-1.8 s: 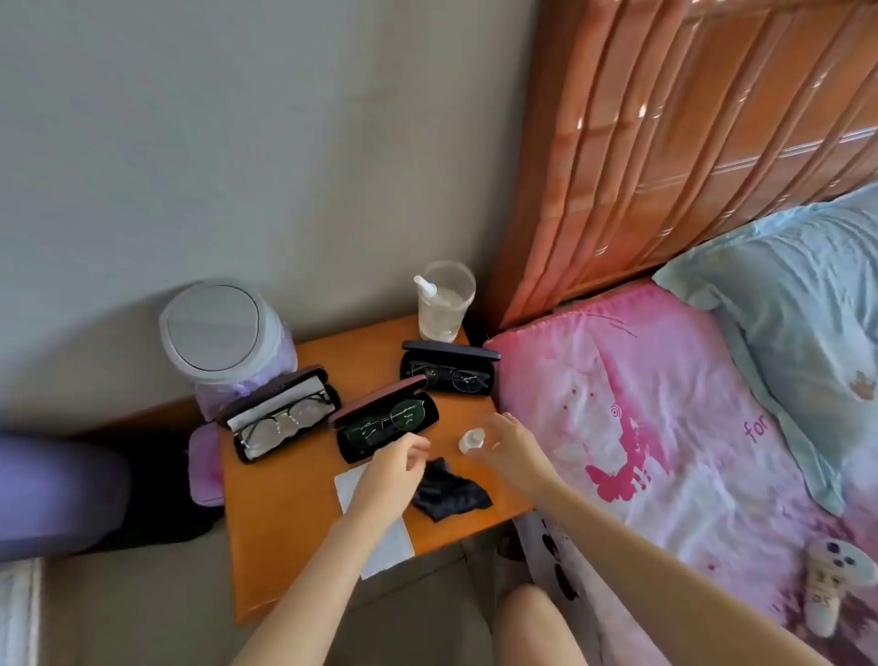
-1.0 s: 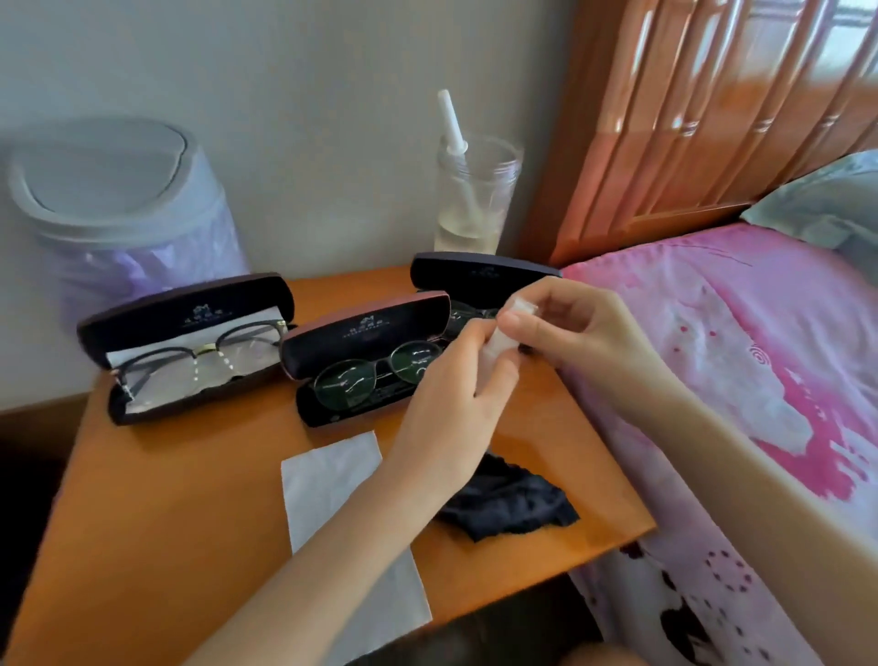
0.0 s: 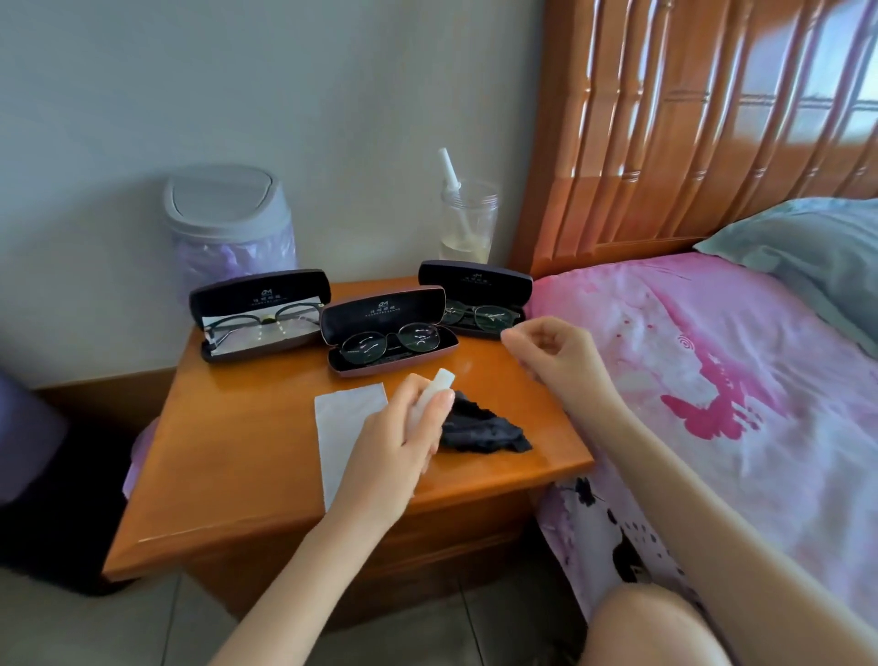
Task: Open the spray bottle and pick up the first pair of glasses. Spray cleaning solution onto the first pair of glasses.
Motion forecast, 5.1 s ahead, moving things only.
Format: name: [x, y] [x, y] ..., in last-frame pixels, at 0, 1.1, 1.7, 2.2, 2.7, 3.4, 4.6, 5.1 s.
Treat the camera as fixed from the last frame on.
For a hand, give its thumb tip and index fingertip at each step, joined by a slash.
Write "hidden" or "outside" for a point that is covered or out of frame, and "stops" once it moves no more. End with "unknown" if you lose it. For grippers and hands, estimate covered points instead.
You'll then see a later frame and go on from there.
small white spray bottle: [428, 400] [482, 332] [503, 338] [495, 299] [481, 309] [470, 315] [477, 311] [480, 317]
round black-framed glasses: [391, 342] [391, 342] [398, 337] [394, 309] [384, 321] [377, 308] [331, 297] [335, 302]
left hand: [453, 393]/[452, 416] [405, 350]/[401, 327] [393, 328]/[393, 319] [382, 305]/[389, 296] [392, 353]/[361, 284] [353, 340]/[333, 287] [311, 337]/[281, 275] [312, 340]/[284, 283]
right hand: [502, 331]/[507, 345] [492, 303]/[477, 313] [512, 304]/[491, 317] [466, 276]/[454, 281] [452, 286]/[442, 300] [453, 278]/[425, 296] [460, 279]/[447, 288] [468, 280]/[445, 235]

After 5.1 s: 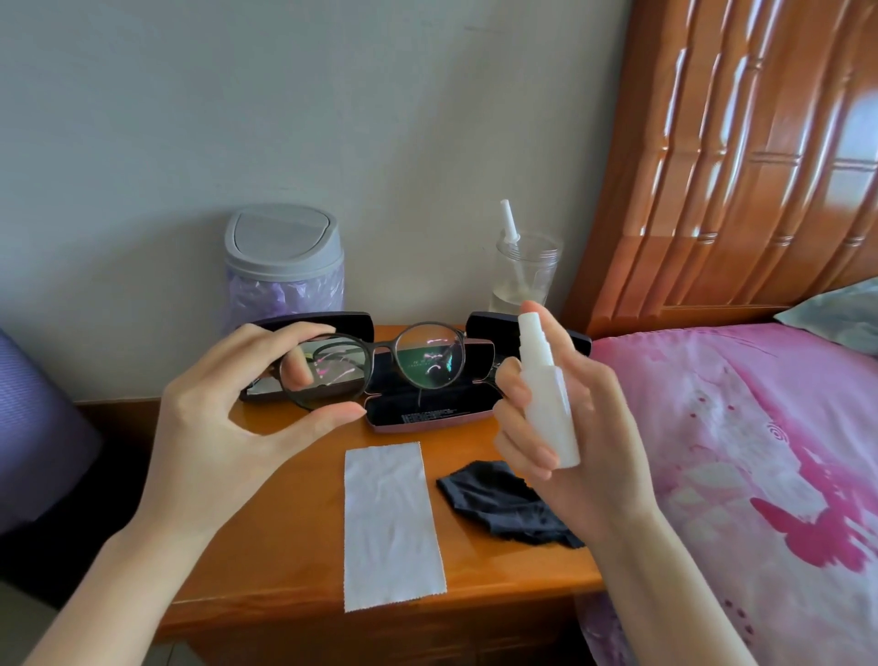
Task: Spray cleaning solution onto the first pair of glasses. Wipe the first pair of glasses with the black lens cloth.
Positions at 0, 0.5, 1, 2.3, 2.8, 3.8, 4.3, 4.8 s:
small white spray bottle: [547, 394] [526, 402] [495, 400] [604, 402] [580, 448] stops
round black-framed glasses: [383, 361] [382, 360] [392, 368] [400, 377] [397, 378] [387, 378] [409, 394] [427, 431]
black lens cloth: [505, 504] [505, 504] [505, 504] [505, 504] [505, 504] [470, 431] [480, 433] [475, 424]
left hand: [354, 404]/[330, 335] [361, 403]/[334, 336] [376, 408]/[348, 343] [380, 413]/[354, 350] [375, 419]/[346, 350] [372, 418]/[339, 353] [396, 438]/[363, 383] [448, 495]/[414, 412]
right hand: [534, 349]/[512, 297] [489, 383]/[508, 315] [471, 404]/[470, 345] [584, 405]/[625, 341] [563, 456]/[584, 393] [507, 387]/[465, 389] [482, 399]/[452, 367] [466, 390]/[442, 378]

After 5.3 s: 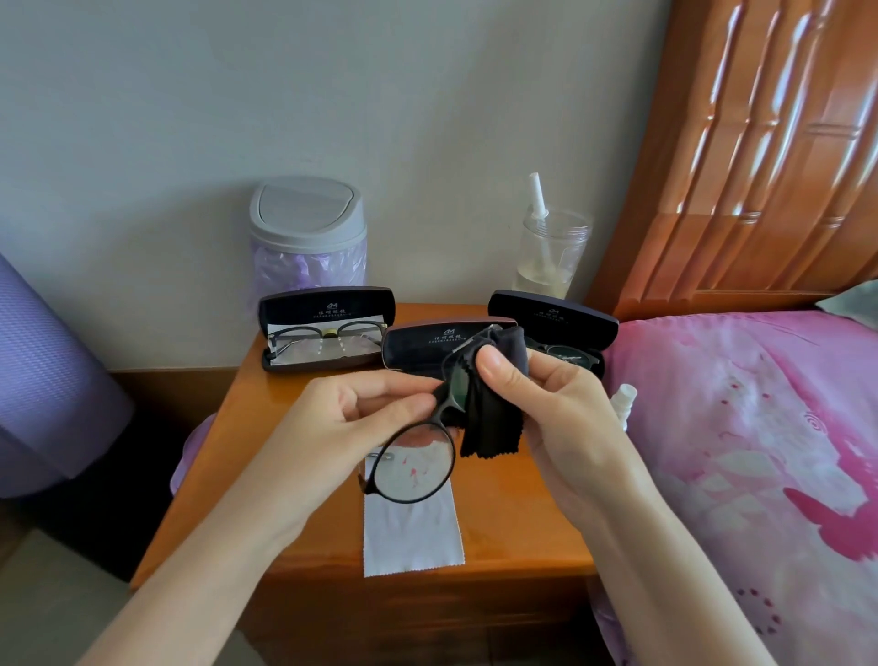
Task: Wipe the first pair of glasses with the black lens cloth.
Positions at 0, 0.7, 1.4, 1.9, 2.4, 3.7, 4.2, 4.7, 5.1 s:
round black-framed glasses: [442, 417] [446, 428] [442, 406] [456, 422] [448, 397] [409, 359] [426, 369] [422, 365] [420, 363]
black lens cloth: [494, 391] [491, 384] [477, 385] [487, 369] [481, 388] [489, 395] [449, 439] stops
left hand: [436, 398]/[457, 378] [456, 410]/[459, 385] [437, 401]/[437, 372] [463, 422]/[456, 390] [447, 401]/[438, 365] [402, 365]/[406, 343] [423, 387]/[434, 363] [421, 378]/[447, 361] [417, 379]/[450, 361]
right hand: [489, 357]/[458, 355] [487, 351]/[461, 349] [444, 389]/[446, 336] [482, 330]/[458, 342] [451, 385]/[447, 339] [523, 349]/[508, 428] [434, 419]/[412, 413] [440, 425]/[419, 410] [432, 423]/[415, 400]

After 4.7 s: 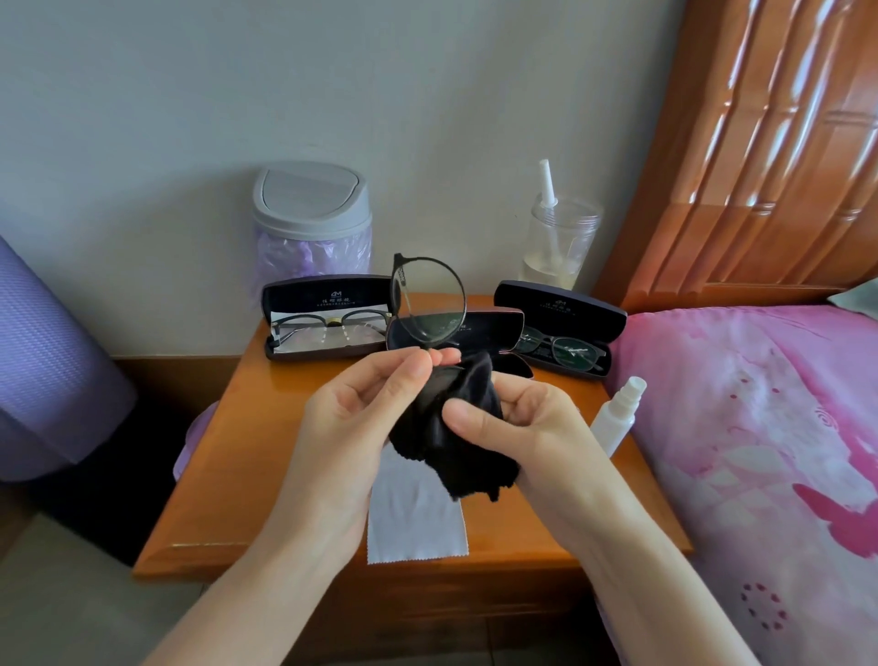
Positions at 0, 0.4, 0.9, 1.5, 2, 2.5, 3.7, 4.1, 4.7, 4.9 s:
round black-framed glasses: [429, 353] [428, 351] [438, 357] [407, 341] [432, 355] [408, 346] [397, 338] [389, 335] [402, 344] [404, 346]
black lens cloth: [456, 428] [450, 429] [453, 421] [450, 420] [437, 440] [435, 435] [487, 413] [518, 422] [529, 483] [530, 483]
left hand: [429, 366]/[455, 349] [424, 367]/[459, 349] [432, 371]/[468, 356] [398, 344]/[436, 330] [425, 368]/[458, 358] [395, 347]/[436, 341] [380, 340]/[416, 332] [368, 338]/[404, 330] [381, 347]/[416, 343] [384, 348]/[419, 340]
right hand: [447, 415]/[426, 399] [439, 412]/[421, 389] [438, 407]/[426, 383] [446, 383]/[414, 382] [426, 416]/[418, 396] [413, 435]/[404, 392] [478, 395]/[447, 391] [517, 386]/[493, 406] [494, 436]/[532, 451] [554, 362]/[572, 374]

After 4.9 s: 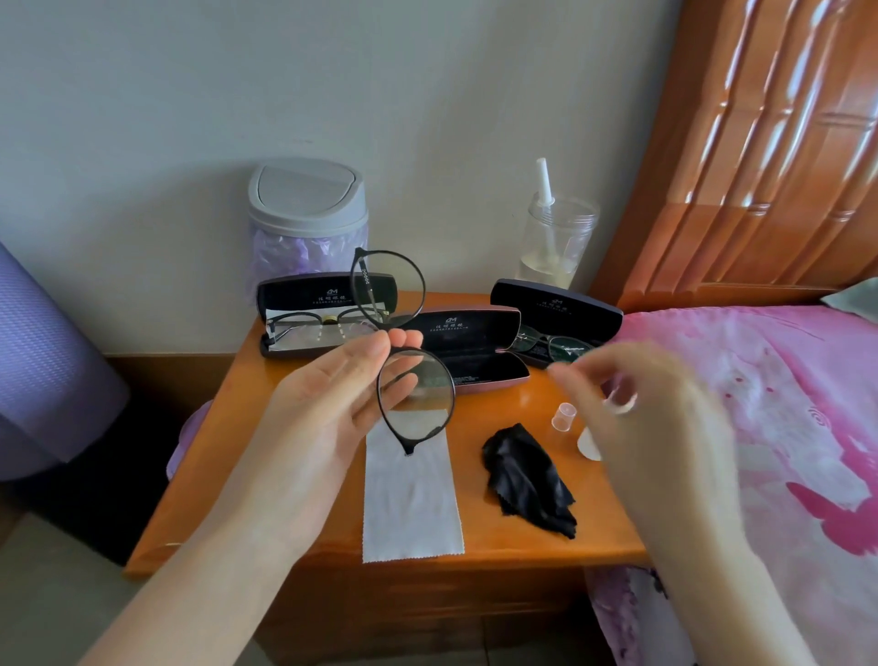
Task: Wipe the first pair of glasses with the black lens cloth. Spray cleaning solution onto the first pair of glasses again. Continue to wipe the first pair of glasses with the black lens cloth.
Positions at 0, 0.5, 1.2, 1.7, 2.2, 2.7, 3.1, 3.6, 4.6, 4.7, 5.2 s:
small white spray bottle: [602, 426] [618, 378] [574, 377] [551, 384] [526, 379] [487, 447] [526, 400] [603, 371] [602, 437] stops
round black-framed glasses: [401, 343] [413, 347] [410, 348] [424, 363] [445, 378] [397, 342] [438, 373] [431, 370] [418, 359] stops
left hand: [380, 345]/[415, 337] [394, 352]/[428, 343] [397, 359]/[429, 344] [439, 360]/[451, 352] [448, 384]/[477, 373] [396, 341]/[415, 341] [438, 379]/[465, 370] [437, 371]/[453, 360] [406, 365]/[437, 353] [402, 361]/[437, 354] [397, 363]/[434, 352]
right hand: [550, 359]/[569, 372] [602, 371]/[607, 360] [581, 341]/[556, 256] [504, 373]/[527, 281] [479, 389]/[492, 301] [452, 454]/[440, 386] [472, 386]/[489, 304] [574, 364]/[614, 293] [521, 425]/[514, 401] [518, 435]/[510, 425] [510, 439]/[520, 430]

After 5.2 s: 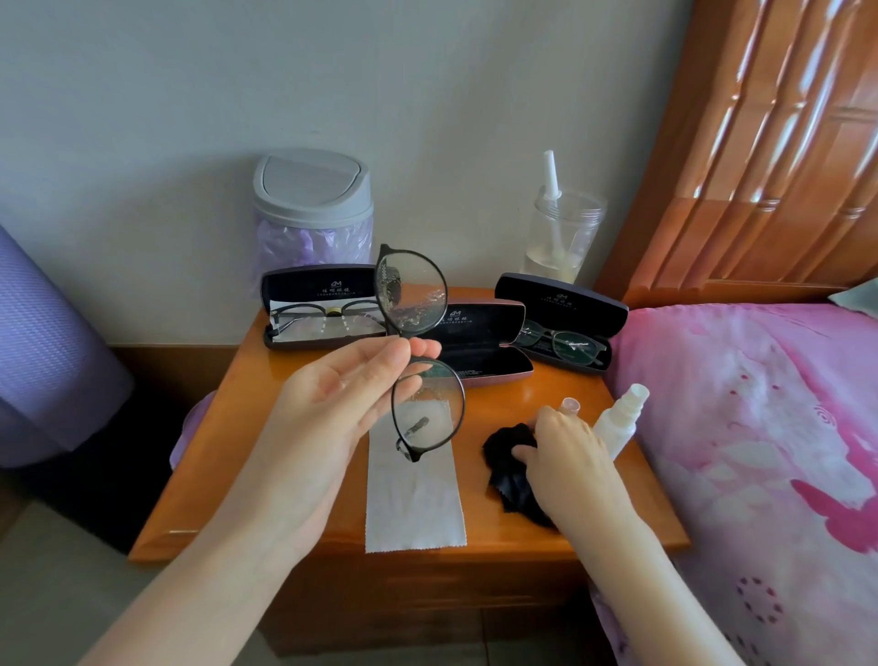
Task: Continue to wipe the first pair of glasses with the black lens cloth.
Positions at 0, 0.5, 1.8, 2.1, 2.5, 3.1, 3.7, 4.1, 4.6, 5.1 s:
round black-framed glasses: [418, 350] [425, 351] [433, 360] [432, 365] [442, 366] [432, 344] [424, 355] [416, 346] [423, 357] [398, 339]
black lens cloth: [516, 472] [492, 413] [451, 423] [468, 412] [482, 412] [443, 386] [449, 391] [435, 393] [446, 385] [458, 395]
left hand: [402, 353]/[440, 343] [410, 356]/[447, 346] [421, 367]/[463, 357] [431, 375]/[465, 358] [475, 417]/[469, 355] [404, 360]/[454, 342] [416, 377]/[448, 353] [398, 356]/[439, 345] [406, 367]/[448, 355] [380, 349]/[416, 344]
right hand: [512, 434]/[523, 425] [490, 369]/[493, 374] [425, 423]/[413, 405] [448, 376]/[431, 401] [467, 362]/[438, 389] [437, 405]/[430, 368] [435, 390]/[424, 365] [413, 433]/[394, 403] [435, 384]/[442, 364] [494, 366]/[455, 352]

